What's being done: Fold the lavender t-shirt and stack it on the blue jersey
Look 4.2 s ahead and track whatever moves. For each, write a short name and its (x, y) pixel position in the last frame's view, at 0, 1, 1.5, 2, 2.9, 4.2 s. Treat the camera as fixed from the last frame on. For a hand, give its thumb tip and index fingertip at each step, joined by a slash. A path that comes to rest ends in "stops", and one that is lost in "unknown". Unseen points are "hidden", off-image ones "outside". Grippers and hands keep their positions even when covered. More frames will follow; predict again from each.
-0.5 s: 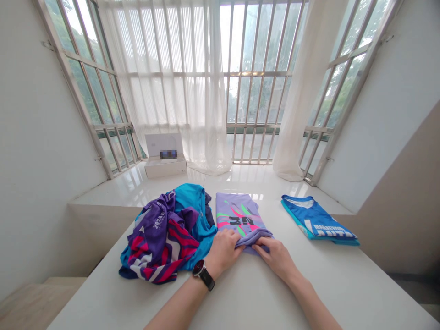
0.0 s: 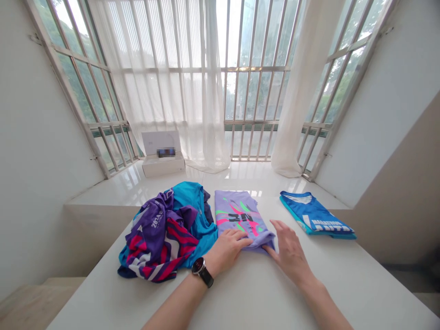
left hand: (240, 247)/(255, 244) (241, 251)/(252, 244) (252, 250)/(250, 245) (255, 246)/(257, 243) (256, 249)/(252, 246) (264, 266)/(270, 249)
right hand: (268, 241)/(269, 224) (265, 245)/(258, 237) (263, 243)/(259, 241) (263, 246)/(269, 235) (265, 248)/(266, 242) (278, 260)/(271, 259)

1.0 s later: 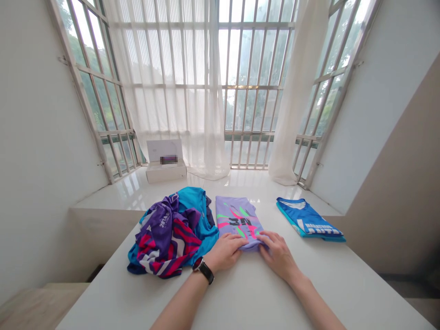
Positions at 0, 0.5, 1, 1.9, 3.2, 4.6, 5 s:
lavender t-shirt: (239, 222) (240, 222) (241, 223) (240, 225) (242, 227) (247, 234) (249, 233)
left hand: (241, 251)/(251, 244) (251, 250)/(249, 246) (254, 246)/(255, 244) (255, 249)/(251, 246) (262, 263)/(267, 249) (257, 262)/(253, 243) (258, 261)/(252, 241)
right hand: (263, 245)/(256, 238) (261, 244)/(258, 242) (261, 246)/(266, 237) (263, 248)/(263, 243) (275, 259)/(269, 259) (261, 256)/(257, 242) (248, 245)/(245, 234)

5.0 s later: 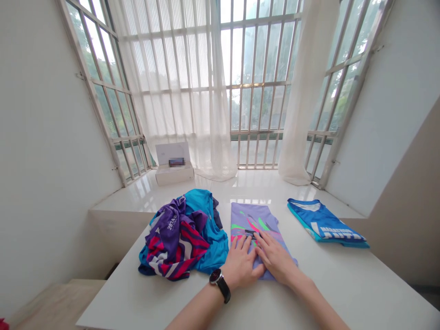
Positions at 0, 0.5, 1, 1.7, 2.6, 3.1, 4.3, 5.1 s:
left hand: (267, 267)/(261, 245) (257, 260)/(255, 243) (260, 261)/(256, 242) (258, 262)/(256, 243) (262, 284)/(258, 268) (247, 267)/(247, 264) (245, 247)/(247, 238) (245, 243)/(242, 243)
right hand: (257, 249)/(254, 237) (255, 250)/(255, 236) (261, 255)/(257, 243) (267, 261)/(263, 248) (269, 259)/(264, 247) (269, 258)/(265, 249) (284, 255)/(280, 250) (281, 252)/(282, 247)

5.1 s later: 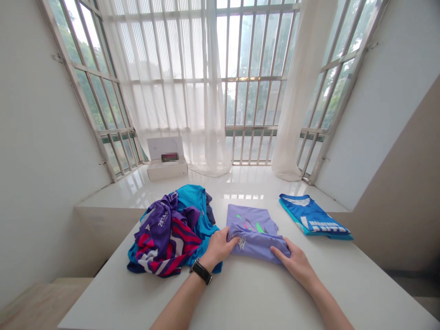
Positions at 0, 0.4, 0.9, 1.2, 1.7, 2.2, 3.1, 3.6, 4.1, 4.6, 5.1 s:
lavender t-shirt: (255, 234) (255, 235) (254, 235) (254, 235) (253, 234) (254, 235) (254, 234) (254, 234) (254, 235) (255, 233) (266, 240)
left hand: (237, 238)/(235, 238) (238, 238)/(231, 243) (236, 238)/(227, 244) (234, 236)/(227, 245) (232, 236)/(223, 241) (232, 234)/(224, 242) (231, 225)/(231, 229) (234, 228)/(233, 233) (230, 226)/(229, 230) (250, 247)/(252, 234) (248, 245)/(253, 235)
right hand: (272, 245)/(273, 241) (272, 242)/(275, 249) (272, 241)/(279, 252) (276, 245)/(278, 252) (274, 244)/(277, 249) (276, 243)/(279, 250) (270, 239)/(269, 238) (270, 236)/(272, 240) (269, 235)/(273, 239) (287, 229)/(285, 229) (269, 253)/(273, 248)

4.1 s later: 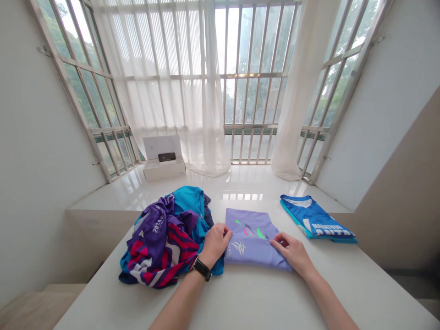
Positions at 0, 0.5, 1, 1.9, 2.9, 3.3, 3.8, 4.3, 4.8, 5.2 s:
lavender t-shirt: (254, 239) (256, 237) (268, 245) (261, 252) (264, 246) (262, 247) (261, 247) (261, 249) (260, 246) (261, 245)
left hand: (229, 230)/(228, 234) (251, 253)/(252, 238) (249, 251)/(253, 240) (276, 300)/(279, 285) (256, 278)/(250, 264) (244, 242)/(241, 251) (236, 242)/(233, 251) (240, 240)/(234, 248) (235, 242)/(233, 243) (234, 234)/(236, 235)
right hand: (270, 240)/(275, 244) (289, 234)/(288, 233) (271, 260)/(274, 253) (282, 241)/(275, 238) (286, 264)/(281, 261) (288, 251)/(289, 258) (283, 251)/(286, 255) (280, 252)/(287, 265) (280, 249)/(288, 257) (285, 250)/(291, 256)

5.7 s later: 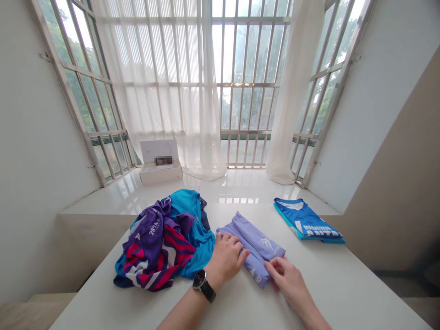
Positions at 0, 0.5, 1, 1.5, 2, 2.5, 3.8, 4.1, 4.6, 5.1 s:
left hand: (248, 250)/(245, 252) (252, 267)/(244, 242) (235, 242)/(232, 240) (230, 241)/(227, 237) (231, 240)/(227, 238) (233, 239)/(231, 242) (228, 240)/(227, 246) (228, 243)/(227, 248) (223, 243)/(223, 245) (239, 246)/(246, 243)
right hand: (263, 263)/(268, 273) (262, 260)/(264, 268) (241, 254)/(238, 253) (245, 243)/(249, 246) (247, 244)/(250, 247) (250, 244)/(252, 250) (256, 243)/(269, 255) (256, 247)/(263, 257) (259, 247)/(262, 252) (260, 248)/(260, 252)

